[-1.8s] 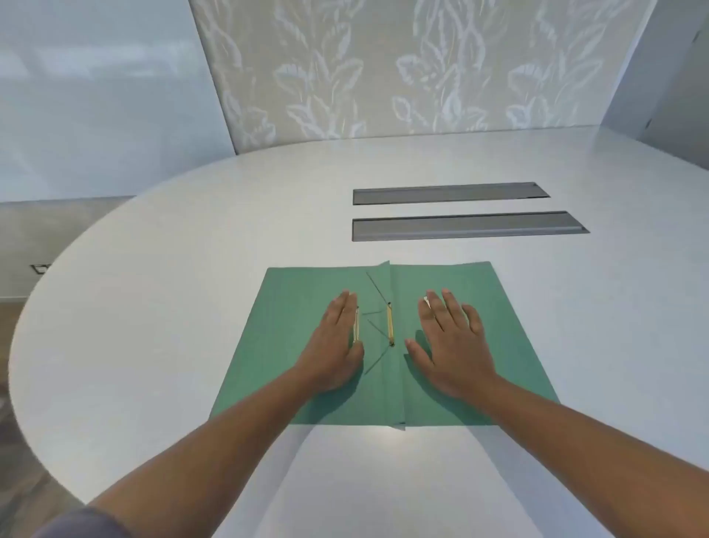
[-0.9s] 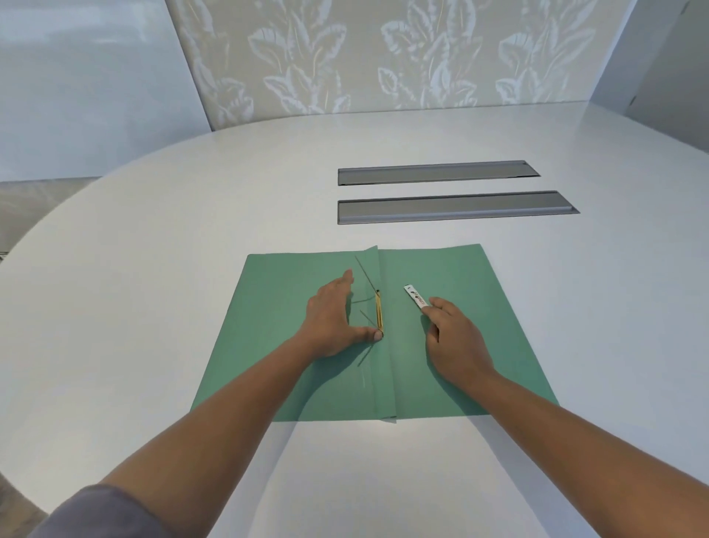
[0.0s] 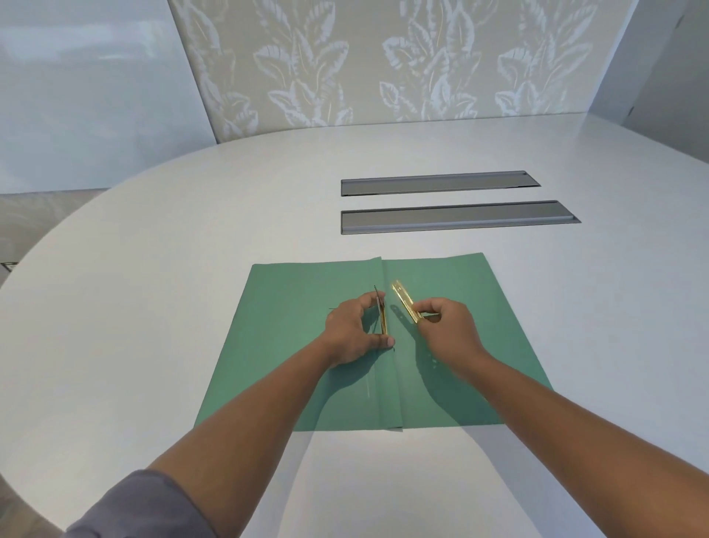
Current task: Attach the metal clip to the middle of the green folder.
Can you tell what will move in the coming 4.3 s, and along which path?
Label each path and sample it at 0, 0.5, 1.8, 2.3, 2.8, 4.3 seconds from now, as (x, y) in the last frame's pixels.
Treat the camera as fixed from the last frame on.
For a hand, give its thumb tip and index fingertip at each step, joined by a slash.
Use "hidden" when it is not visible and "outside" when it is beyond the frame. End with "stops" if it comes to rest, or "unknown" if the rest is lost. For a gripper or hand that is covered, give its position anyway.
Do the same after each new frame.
gold metal clip bar: (411, 308) (398, 301) (394, 327) (400, 319) (403, 310) (405, 311)
left hand: (396, 341)/(384, 296) (396, 340)/(379, 288) (394, 346)/(381, 327) (394, 330)/(386, 336) (388, 313)/(388, 339) (391, 323)/(391, 327)
right hand: (420, 321)/(411, 309) (400, 303)/(391, 289) (393, 342)/(393, 325) (407, 326)/(401, 315) (412, 318)/(404, 305) (416, 320)/(407, 308)

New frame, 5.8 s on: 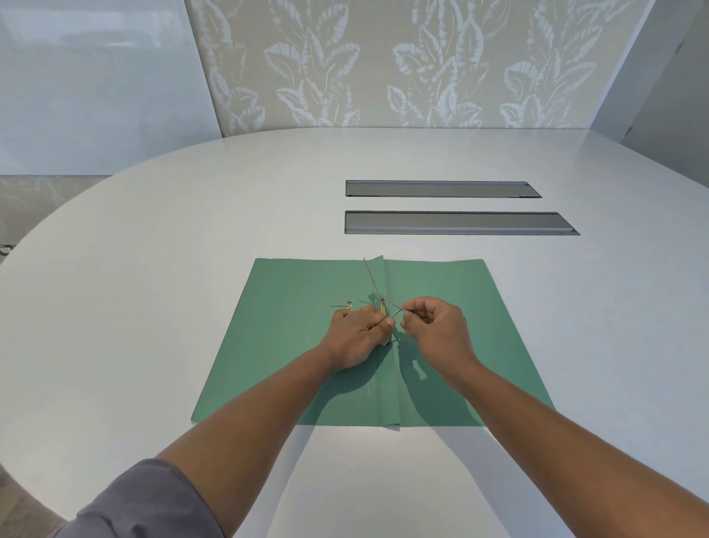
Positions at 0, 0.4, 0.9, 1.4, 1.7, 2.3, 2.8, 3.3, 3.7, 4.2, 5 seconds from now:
gold metal clip bar: (403, 311) (404, 311) (402, 315) (384, 319) (384, 320) (386, 323) stops
left hand: (388, 316)/(383, 340) (389, 315)/(385, 341) (381, 315)/(379, 331) (366, 305)/(369, 306) (374, 316)/(376, 301) (381, 326)/(386, 307) (383, 327)/(386, 312) stops
right hand: (406, 315)/(404, 310) (402, 314)/(404, 306) (402, 316)/(397, 311) (387, 344)/(379, 332) (382, 353)/(378, 340) (388, 351)/(382, 335) (388, 354)/(385, 348) (389, 330)/(392, 344) (394, 336)/(391, 346) (392, 353)/(390, 359) (395, 354)/(393, 360)

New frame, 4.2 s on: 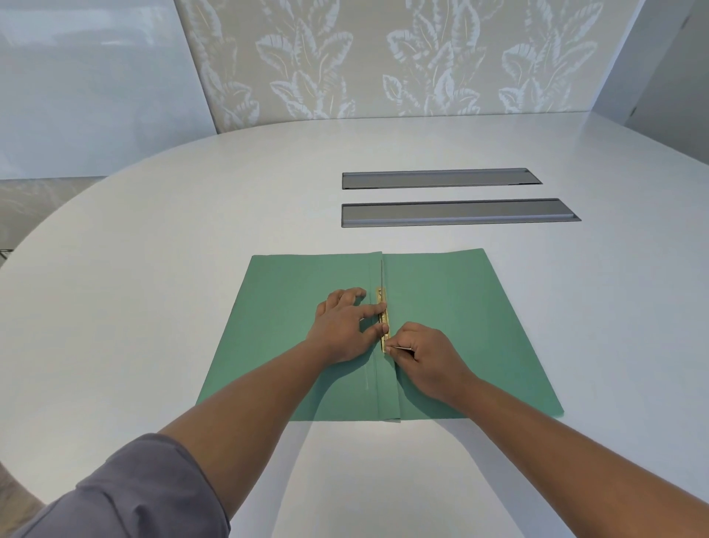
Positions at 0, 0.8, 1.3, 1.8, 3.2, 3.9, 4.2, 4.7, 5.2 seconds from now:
right hand: (391, 346)/(389, 353) (394, 347)/(392, 354) (398, 341)/(391, 346) (394, 351)/(394, 358) (382, 346)/(389, 341) (385, 304)/(386, 296) (380, 292)/(378, 295) (375, 291)/(376, 291) (377, 288)/(380, 288)

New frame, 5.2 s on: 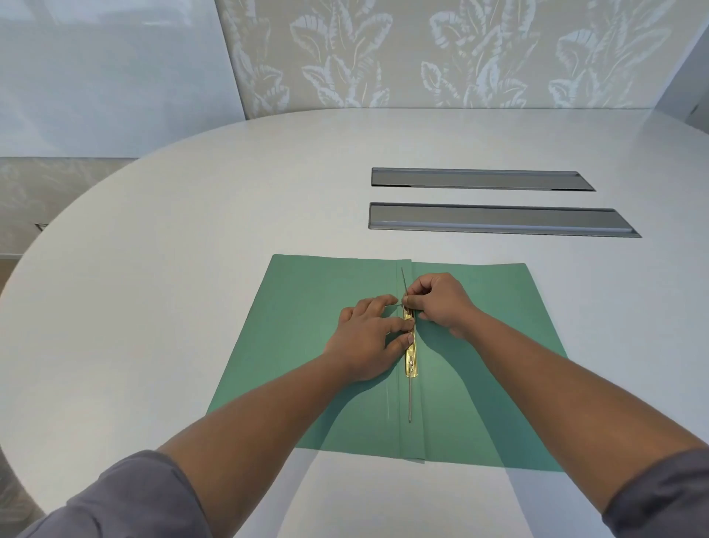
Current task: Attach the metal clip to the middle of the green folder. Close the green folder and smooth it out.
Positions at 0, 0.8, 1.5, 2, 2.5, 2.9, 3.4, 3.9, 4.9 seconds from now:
left hand: (410, 335)/(410, 324) (411, 333)/(411, 321) (411, 333)/(412, 321) (411, 333)/(412, 322) (411, 333)/(411, 323) (410, 334)/(411, 319) (410, 335)/(408, 320) (401, 327)/(395, 329) (313, 337)/(252, 311)
right hand: (404, 301)/(408, 302) (406, 297)/(409, 296) (408, 289)/(411, 293) (394, 289)/(396, 291) (396, 288)/(398, 289) (409, 291)/(406, 297) (417, 328)/(408, 318) (433, 346)/(430, 344) (431, 366)/(435, 350)

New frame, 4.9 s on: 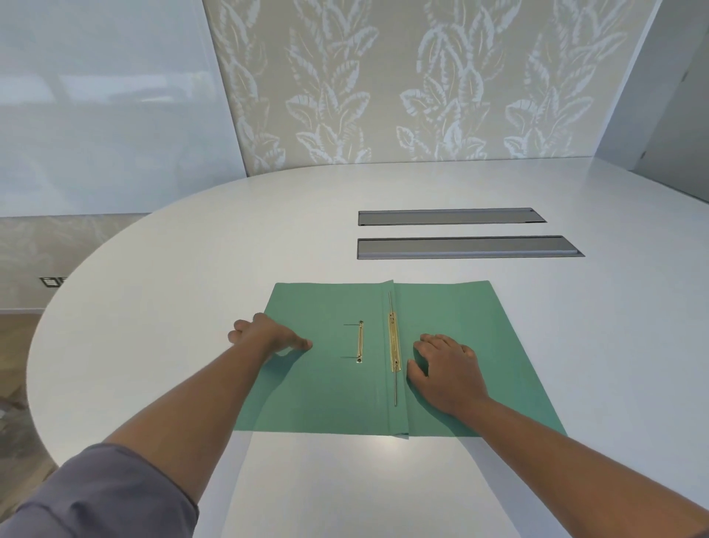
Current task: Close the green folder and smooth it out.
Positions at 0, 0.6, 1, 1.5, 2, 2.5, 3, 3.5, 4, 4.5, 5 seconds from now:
green paper folder: (389, 355) (388, 350) (389, 345) (411, 339) (436, 339) (423, 354) (426, 352) (412, 303) (380, 255) (342, 230) (321, 238)
left hand: (313, 345)/(260, 328) (281, 314)/(269, 319) (297, 259)/(304, 263) (382, 226)/(385, 249) (396, 321)/(374, 304) (377, 350)/(361, 324) (385, 339)/(376, 329) (367, 301)/(353, 278) (338, 267)/(334, 263) (291, 253)/(290, 261) (277, 253)/(274, 266)
right hand: (412, 361)/(416, 350) (413, 360)/(417, 354) (409, 359)/(414, 357) (444, 282)/(424, 295) (491, 306)/(469, 302) (453, 354)/(467, 344) (447, 361)/(472, 355) (451, 321)/(472, 307) (431, 298)/(430, 286) (381, 261)/(387, 250) (358, 265)/(359, 254)

